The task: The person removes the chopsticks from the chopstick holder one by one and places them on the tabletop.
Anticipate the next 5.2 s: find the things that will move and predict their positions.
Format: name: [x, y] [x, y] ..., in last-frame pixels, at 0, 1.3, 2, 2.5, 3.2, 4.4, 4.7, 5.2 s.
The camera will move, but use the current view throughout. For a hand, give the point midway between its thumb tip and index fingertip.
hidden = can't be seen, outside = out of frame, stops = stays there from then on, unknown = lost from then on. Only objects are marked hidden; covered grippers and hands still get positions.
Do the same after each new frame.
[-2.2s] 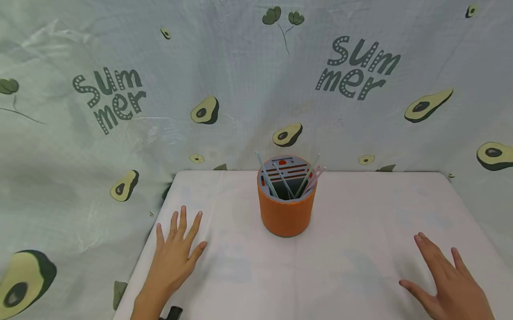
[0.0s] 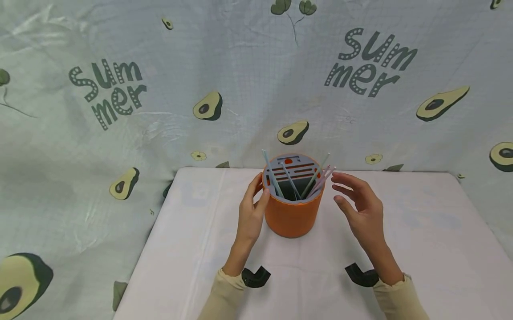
pink chopstick: [322, 181] [323, 181] [337, 173] [356, 170] [386, 169] [377, 222] [382, 236] [387, 246]
right hand: [333, 186] [319, 181] [337, 168] [364, 159] [394, 153] [373, 195] [374, 207] [379, 218]

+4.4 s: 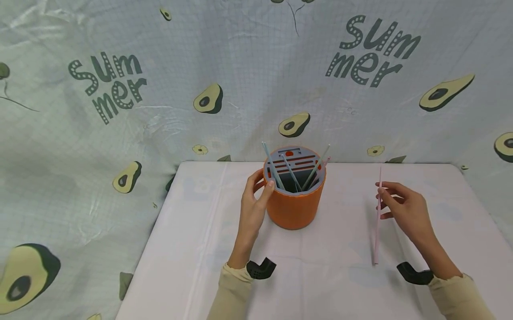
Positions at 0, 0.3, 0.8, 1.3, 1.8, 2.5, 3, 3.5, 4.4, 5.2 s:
pink chopstick: [378, 213] [383, 228] [388, 238] [387, 243] stops
pale green chopstick: [316, 167] [316, 167] [316, 167] [316, 167] [316, 167] [316, 167] [316, 167] [316, 166] [327, 158] [341, 150]
right hand: [375, 188] [375, 200] [380, 211] [377, 213] [375, 205] [342, 180] [328, 166] [313, 167] [326, 154] [339, 145]

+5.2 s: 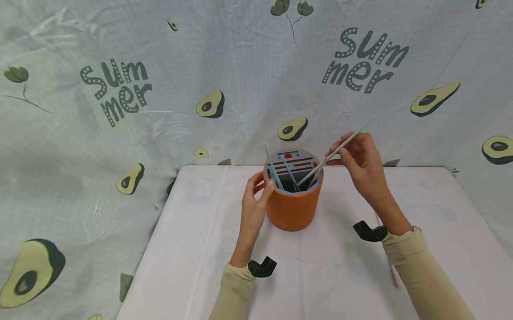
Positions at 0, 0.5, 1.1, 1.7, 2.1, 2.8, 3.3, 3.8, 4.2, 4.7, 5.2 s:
pale green chopstick: [337, 151] [359, 139] [377, 142] [364, 166] [364, 185] [365, 215] [364, 231] [366, 237] [365, 239] [365, 244] [365, 244]
right hand: [335, 146] [361, 131] [379, 129] [365, 150] [364, 168] [360, 194] [355, 210] [357, 220] [356, 222] [353, 213] [339, 198]

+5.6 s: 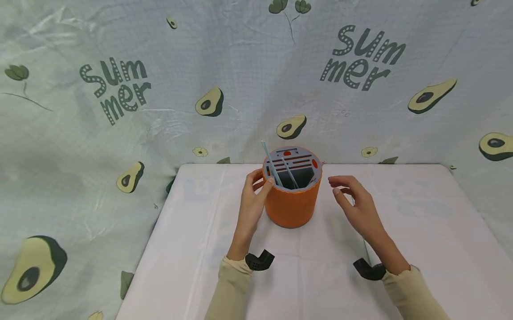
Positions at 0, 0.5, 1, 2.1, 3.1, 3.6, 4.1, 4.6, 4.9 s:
pink chopstick: [315, 176] [315, 176] [316, 177] [328, 168] [383, 159] [378, 178] [363, 196] [354, 211] [349, 219]
right hand: [328, 184] [317, 176] [311, 178] [326, 166] [395, 152] [383, 164] [363, 176] [350, 191] [343, 198]

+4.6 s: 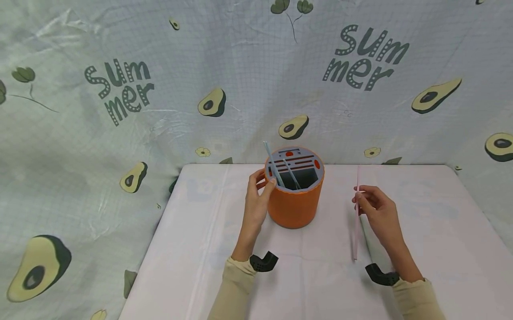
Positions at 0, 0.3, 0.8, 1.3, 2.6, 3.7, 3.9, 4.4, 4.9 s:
pink chopstick: [357, 212] [351, 220] [347, 229] [345, 235] [347, 240] stops
right hand: [352, 191] [346, 199] [341, 208] [339, 215] [336, 201] [309, 187] [300, 185] [288, 179] [288, 176]

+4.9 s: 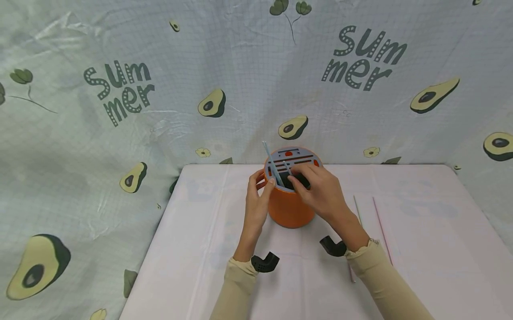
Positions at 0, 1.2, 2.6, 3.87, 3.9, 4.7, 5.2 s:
blue chopstick: [292, 175] [309, 165] [380, 158] [376, 223] [376, 224] [376, 235] [376, 237]
right hand: [287, 176] [306, 161] [388, 142] [366, 198] [366, 199] [367, 213] [365, 214]

